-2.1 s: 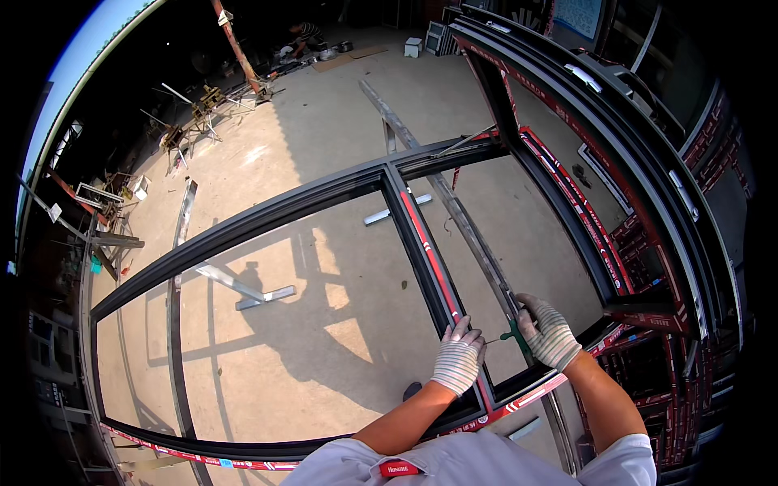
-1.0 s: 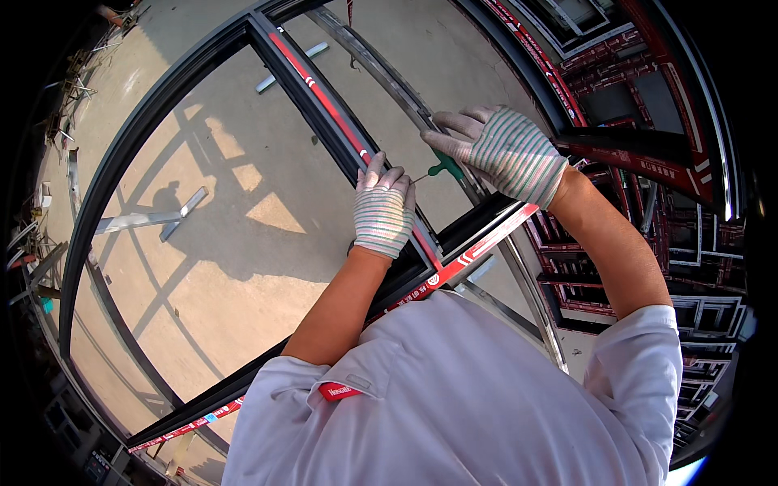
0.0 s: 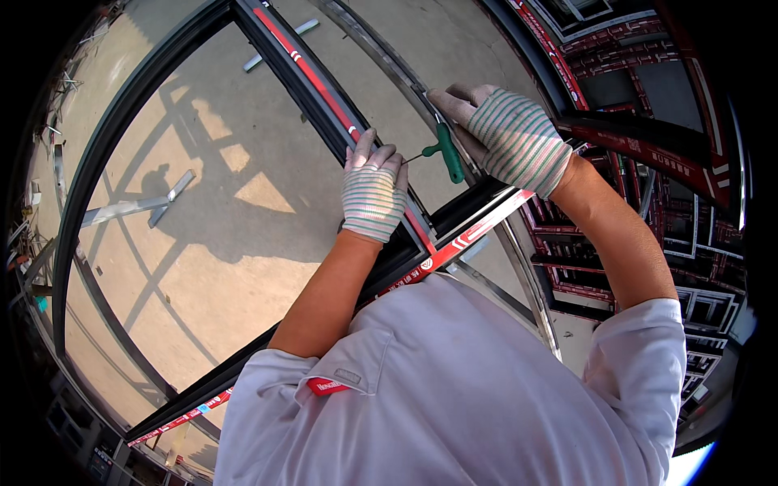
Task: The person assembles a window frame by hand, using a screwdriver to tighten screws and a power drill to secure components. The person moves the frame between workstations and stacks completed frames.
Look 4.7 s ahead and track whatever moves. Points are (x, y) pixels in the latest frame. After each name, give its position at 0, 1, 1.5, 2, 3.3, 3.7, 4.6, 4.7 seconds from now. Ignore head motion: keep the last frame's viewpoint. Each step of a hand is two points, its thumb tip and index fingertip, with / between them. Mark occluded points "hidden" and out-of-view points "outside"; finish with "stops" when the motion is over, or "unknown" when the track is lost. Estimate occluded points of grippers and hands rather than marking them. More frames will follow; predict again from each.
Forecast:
green T-handle hex screwdriver: (444, 148) (426, 139) (425, 153) (435, 145) (439, 155) (436, 152) (438, 171) (434, 169)
right hand: (453, 126)/(437, 96) (424, 134)/(434, 125) (453, 148)/(416, 137) (437, 155)/(459, 137) (440, 127)/(435, 152) (442, 125)/(446, 152) (420, 154)/(436, 149) (419, 150)/(434, 147)

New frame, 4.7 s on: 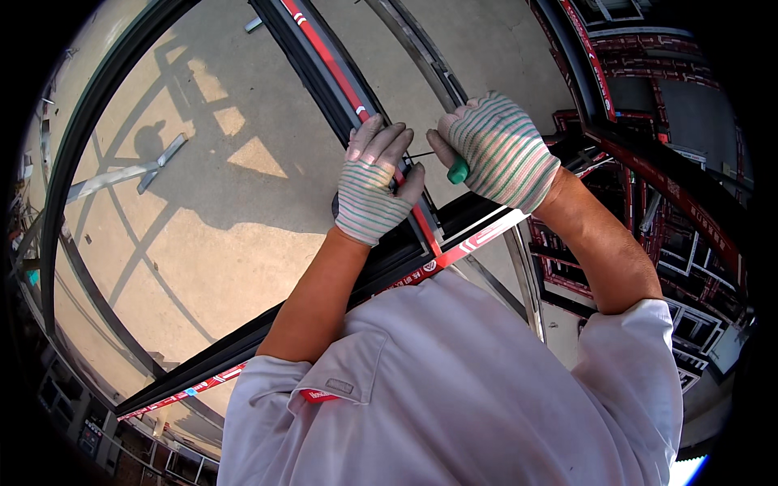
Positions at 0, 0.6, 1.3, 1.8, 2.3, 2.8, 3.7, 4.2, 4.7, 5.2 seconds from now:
green T-handle hex screwdriver: (453, 166) (454, 169) outside outside outside outside outside outside outside outside
left hand: (417, 168)/(411, 134) (416, 177)/(414, 142) (299, 13)/outside outside outside stops
right hand: (439, 142)/(457, 141) (459, 165)/(455, 155) outside outside outside outside outside outside outside unknown

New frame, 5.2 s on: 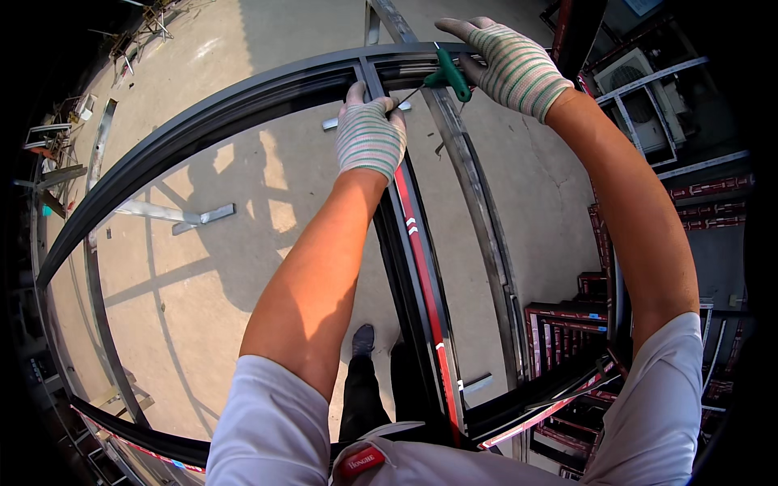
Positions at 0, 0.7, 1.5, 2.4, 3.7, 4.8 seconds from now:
right hand: (457, 56)/(444, 25) (427, 46)/(452, 54) (422, 43)/(450, 80) (414, 53)/(452, 70) (423, 61)/(451, 66) (467, 79)/(450, 55)

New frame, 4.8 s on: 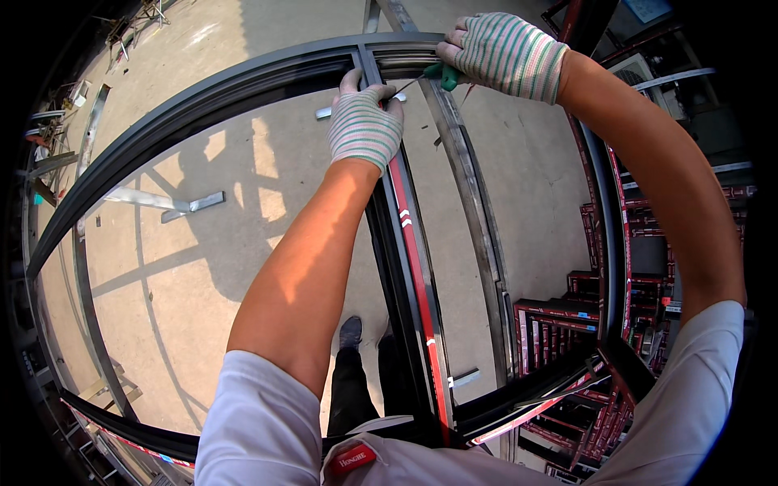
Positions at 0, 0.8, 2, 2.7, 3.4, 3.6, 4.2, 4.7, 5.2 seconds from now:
green T-handle hex screwdriver: (439, 73) (431, 60) (436, 50) (462, 162) (341, 321) (301, 347) (289, 429) (281, 436) (289, 436)
hinged window sash with red tape: (687, 188) (687, 188) (687, 188) (687, 188) (687, 188) (687, 188) (678, 261) (644, 294) (529, 250)
left hand: (397, 101)/(391, 90) (396, 103)/(389, 92) (403, 102)/(396, 88) (403, 154)/(400, 127) (321, 314)/(342, 308) (286, 333)/(299, 336) (280, 421)/(285, 421) (271, 431)/(278, 428) (279, 433)/(283, 427)
right hand: (469, 70)/(452, 46) (424, 52)/(449, 58) (425, 39)/(448, 41) (470, 151)/(456, 169) (520, 403)/(513, 390) (607, 431)/(598, 422) unknown

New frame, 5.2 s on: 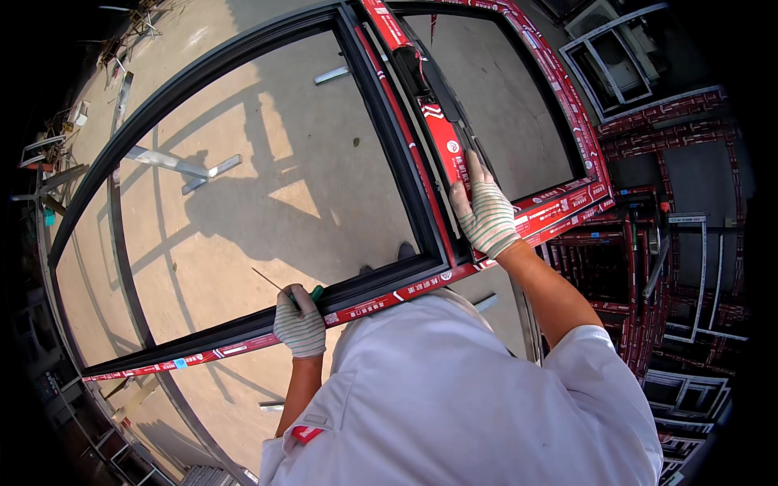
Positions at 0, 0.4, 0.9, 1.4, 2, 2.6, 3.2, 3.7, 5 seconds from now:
hinged window sash with red tape: (492, 122) (492, 110) (488, 102) (500, 110) (500, 114) (487, 102) (491, 114) (481, 114) (481, 117)
black window lever handle: (435, 87) (435, 87) (420, 91) (428, 83) (417, 79) (416, 88) (416, 86) (411, 92) (410, 86)
right hand: (454, 189)/(475, 155) (451, 185)/(469, 159) (426, 94)/(434, 94) (417, 78)/(432, 72) (395, 81)/(413, 75) (402, 84)/(417, 80) (401, 77)/(424, 94) (400, 77)/(405, 98) (402, 91)/(418, 76)

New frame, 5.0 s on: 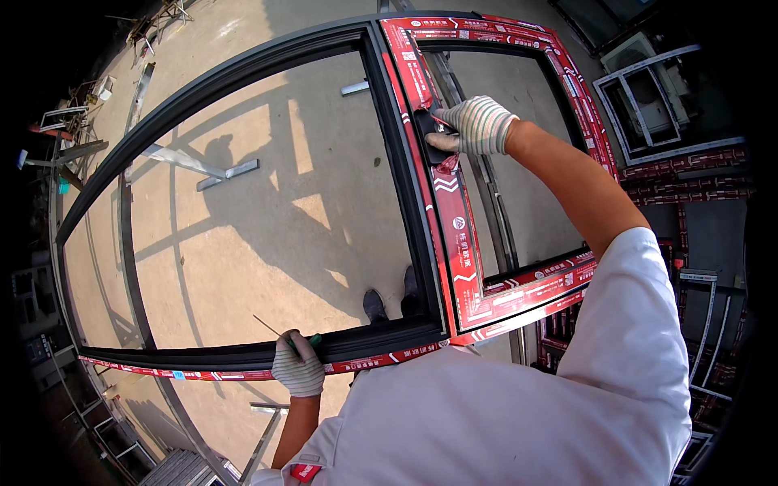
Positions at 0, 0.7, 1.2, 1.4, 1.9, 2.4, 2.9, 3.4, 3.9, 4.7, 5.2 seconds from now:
hinged window sash with red tape: (511, 164) (514, 173) (502, 159) (505, 154) (505, 163) (510, 167) (514, 178) (515, 167) (521, 174) (533, 209) (542, 238)
black window lever handle: (440, 130) (457, 109) (443, 130) (447, 127) (435, 136) (436, 136) (445, 128) (451, 122) (470, 120) hidden hidden
right hand: (430, 140)/(449, 120) (446, 121)/(462, 104) (430, 139)/(454, 124) (441, 131)/(450, 121) (432, 127)/(433, 157) (435, 125)/(430, 153) (429, 140)/(451, 136) (448, 140)/(449, 115) (468, 254)/(487, 262) (538, 239)/(523, 277) (550, 241)/(531, 250)

